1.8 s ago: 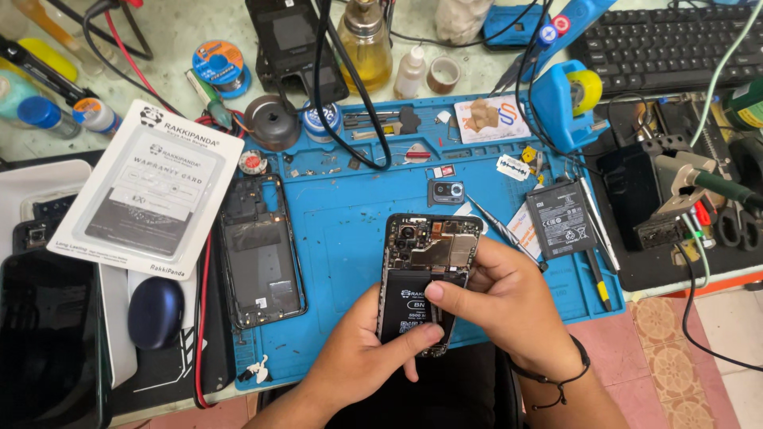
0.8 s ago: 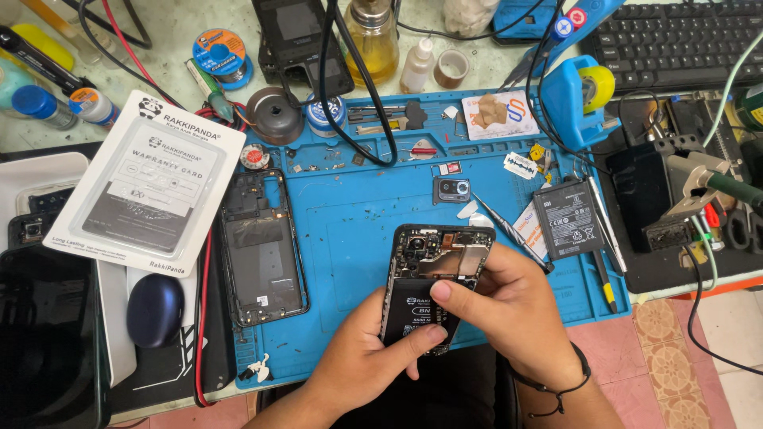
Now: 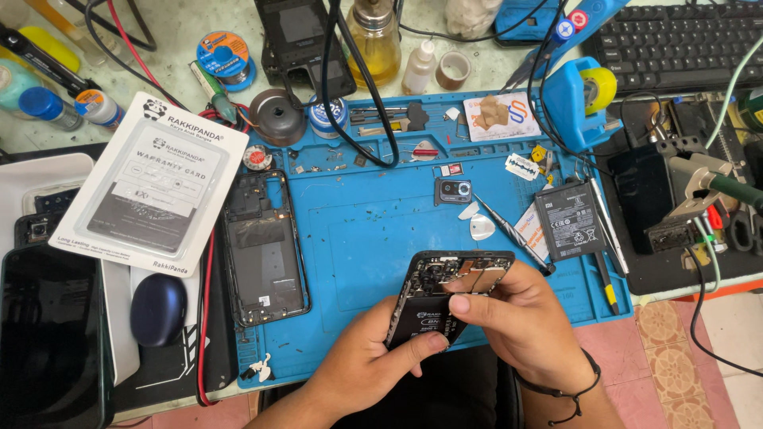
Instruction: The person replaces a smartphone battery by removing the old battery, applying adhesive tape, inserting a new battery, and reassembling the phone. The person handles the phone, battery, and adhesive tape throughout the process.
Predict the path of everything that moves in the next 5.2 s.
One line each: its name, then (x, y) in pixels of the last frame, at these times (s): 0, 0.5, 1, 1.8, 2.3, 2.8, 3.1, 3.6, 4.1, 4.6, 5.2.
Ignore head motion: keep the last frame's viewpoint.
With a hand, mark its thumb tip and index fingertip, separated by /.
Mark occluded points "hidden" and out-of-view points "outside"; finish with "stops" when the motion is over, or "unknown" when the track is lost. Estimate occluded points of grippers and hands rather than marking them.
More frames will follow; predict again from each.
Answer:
smartphone with exposed battery: (445, 299) (444, 295) (440, 286) (436, 285) (436, 286) (387, 257) (394, 257) (409, 263) (440, 287) (435, 290) (451, 304)
left hand: (437, 342)/(437, 316) (438, 339)/(436, 317) (435, 334)/(440, 303) (431, 329)/(437, 300) (433, 327)/(438, 300) (387, 287)/(395, 267) (393, 290)/(401, 269) (394, 310)/(420, 286) (390, 360)/(379, 329) (403, 366)/(396, 347) (406, 365)/(397, 347)
right hand: (462, 302)/(460, 286) (468, 294)/(465, 281) (462, 277)/(466, 278) (468, 271)/(443, 254) (451, 269)/(443, 265) (429, 335)/(415, 299) (429, 327)/(419, 300) (416, 345)/(437, 247) (433, 338)/(474, 259) (427, 339)/(474, 265) (435, 348)/(475, 274)

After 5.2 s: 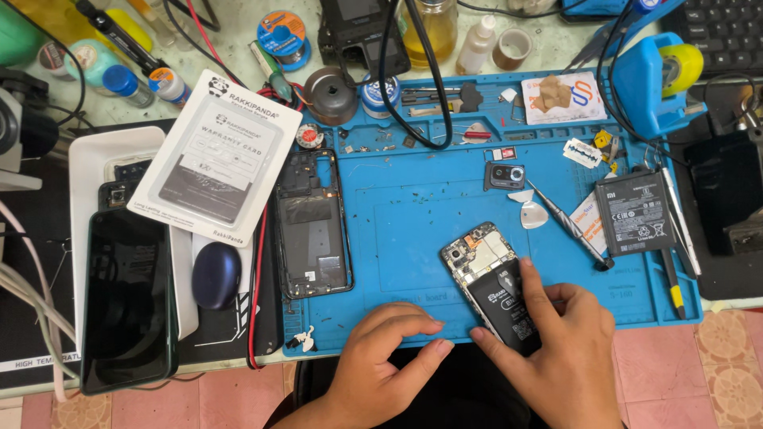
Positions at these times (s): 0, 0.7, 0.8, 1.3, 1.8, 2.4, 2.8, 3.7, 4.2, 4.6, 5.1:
smartphone with exposed battery: (495, 292) (489, 282) (489, 282) (489, 282) (489, 282) (489, 282) (489, 282) (487, 285) (513, 299) stops
black plastic phone midframe: (314, 223) (314, 223) (314, 223) (314, 223) (311, 225) (375, 304) (394, 313) (405, 309) (425, 322) (459, 331) (459, 329)
left hand: (445, 347)/(436, 329) (445, 372)/(438, 347) (446, 391)/(442, 363) (440, 393)/(432, 372) (439, 390)/(433, 366) (339, 349)/(355, 243) (400, 359)/(399, 256) (412, 346)/(408, 257) (432, 378)/(432, 272) (467, 424)/(468, 283) (465, 420)/(466, 281)
right hand: (475, 335)/(523, 263) (449, 302)/(476, 258) (411, 287)/(424, 263) (345, 263)/(325, 241) (352, 252)/(327, 245) (433, 316)/(427, 299) (493, 308)/(507, 275) (489, 307)/(496, 271) (528, 288)/(509, 271) (527, 296)/(501, 275) (532, 302)/(519, 278)

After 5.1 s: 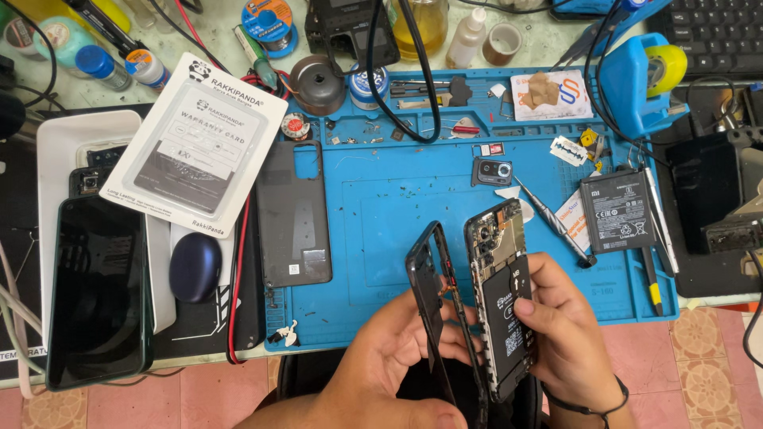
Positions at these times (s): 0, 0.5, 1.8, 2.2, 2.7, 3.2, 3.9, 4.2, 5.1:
smartphone with exposed battery: (502, 299) (505, 295) (486, 285) (482, 285) (486, 284) (493, 286) (486, 292) (479, 295) (474, 291)
black plastic phone midframe: (447, 328) (457, 321) (445, 320) (449, 320) (453, 318) (452, 315) (457, 303) (465, 294) (460, 287)
left hand: (452, 420)/(455, 279) (469, 408)/(456, 274) (464, 376)/(435, 253) (464, 382)/(441, 260) (465, 379)/(443, 256) (462, 373)/(438, 254) (466, 359)/(433, 250) (485, 354)/(442, 241) (484, 352)/(447, 233)
right hand: (521, 299)/(508, 275) (534, 308)/(526, 277) (529, 295)/(507, 267) (527, 281)/(498, 260) (530, 286)/(507, 261) (539, 302)/(520, 271) (515, 319)/(507, 278) (496, 327)/(490, 282) (487, 319)/(480, 278)

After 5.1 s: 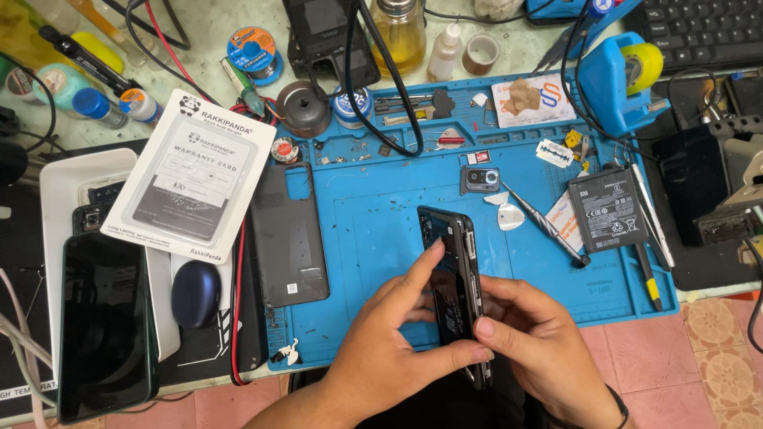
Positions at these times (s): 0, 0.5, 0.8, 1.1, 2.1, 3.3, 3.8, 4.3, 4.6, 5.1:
smartphone with exposed battery: (465, 297) (454, 285) (434, 267) (431, 255) (443, 276) (442, 301) (435, 293) (426, 282) (420, 277) (410, 269)
black plastic phone midframe: (452, 294) (448, 284) (430, 267) (425, 255) (443, 273) (442, 299) (435, 292) (426, 282) (420, 277) (410, 269)
left hand: (477, 357)/(435, 242) (478, 357)/(439, 241) (459, 335)/(426, 239) (435, 295)/(419, 232) (431, 312)/(433, 257) (412, 333)/(421, 276) (411, 320)/(423, 268) (409, 300)/(414, 247) (407, 296)/(407, 242) (403, 285)/(398, 231)
right hand: (483, 323)/(475, 283) (468, 324)/(465, 277) (452, 321)/(445, 271) (449, 321)/(443, 276) (474, 260)/(470, 212) (490, 305)/(520, 260) (479, 277)/(510, 258) (451, 265)/(496, 268) (435, 276)/(482, 283) (424, 290)/(474, 305)

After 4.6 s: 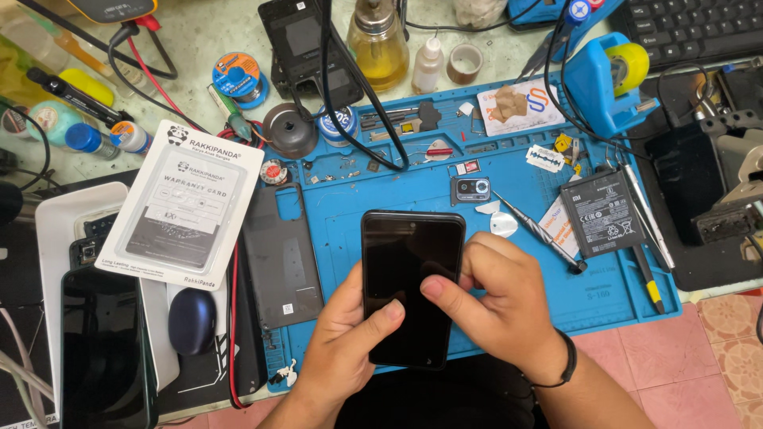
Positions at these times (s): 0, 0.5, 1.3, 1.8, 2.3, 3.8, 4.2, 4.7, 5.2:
smartphone with exposed battery: (410, 288) (401, 280) (398, 292) (403, 300) (401, 303) (388, 282) (404, 291) (407, 290) (397, 290)
black plastic phone midframe: (410, 288) (401, 280) (398, 292) (403, 300) (401, 303) (388, 282) (404, 291) (407, 290) (397, 290)
left hand: (398, 308)/(398, 253) (393, 297)/(388, 242) (382, 299)/(393, 246) (385, 299)/(396, 248) (386, 301)/(398, 249) (383, 289)/(375, 239) (396, 301)/(381, 245) (392, 291)/(397, 248) (385, 289)/(395, 244)
right hand: (424, 287)/(472, 292) (415, 301)/(467, 314) (403, 337)/(460, 342) (409, 317)/(459, 332) (439, 314)/(439, 307) (417, 329)/(453, 340) (429, 311)/(466, 326) (424, 329)/(450, 326) (426, 328)/(449, 279)

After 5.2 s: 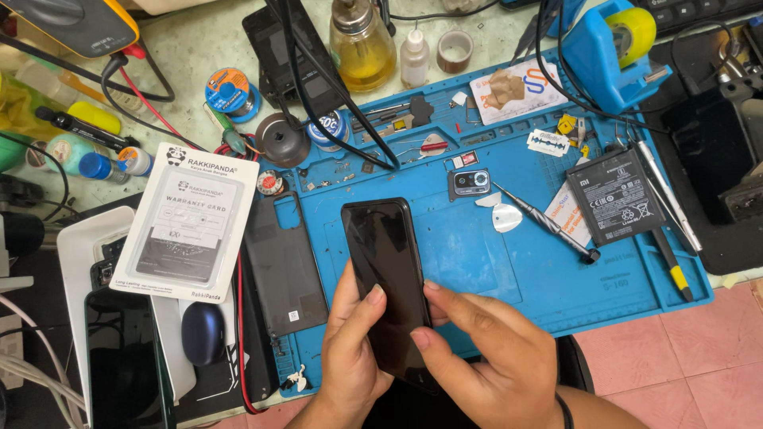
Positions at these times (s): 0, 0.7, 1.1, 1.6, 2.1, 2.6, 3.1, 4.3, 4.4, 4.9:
smartphone with exposed battery: (389, 292) (420, 271) (477, 271) (467, 288) (466, 291) (469, 306) (470, 286) (462, 298) (462, 301) (454, 306)
black plastic phone midframe: (389, 292) (420, 271) (477, 268) (466, 284) (466, 287) (469, 303) (470, 283) (461, 295) (462, 297) (454, 303)
left hand: (378, 291)/(389, 244) (390, 319)/(397, 265) (405, 294)/(408, 268) (416, 311)/(437, 282) (423, 321)/(436, 289) (450, 344)/(455, 302) (429, 316)/(450, 293) (414, 297)/(432, 292) (409, 297)/(431, 290) (404, 290)/(426, 298)
right hand: (418, 331)/(436, 280) (408, 354)/(441, 244) (490, 314)/(452, 285) (483, 322)/(460, 284) (476, 320)/(467, 277) (476, 317)/(458, 265) (471, 307)/(472, 255) (454, 327)/(462, 279) (454, 328)/(461, 280) (448, 333)/(459, 284)

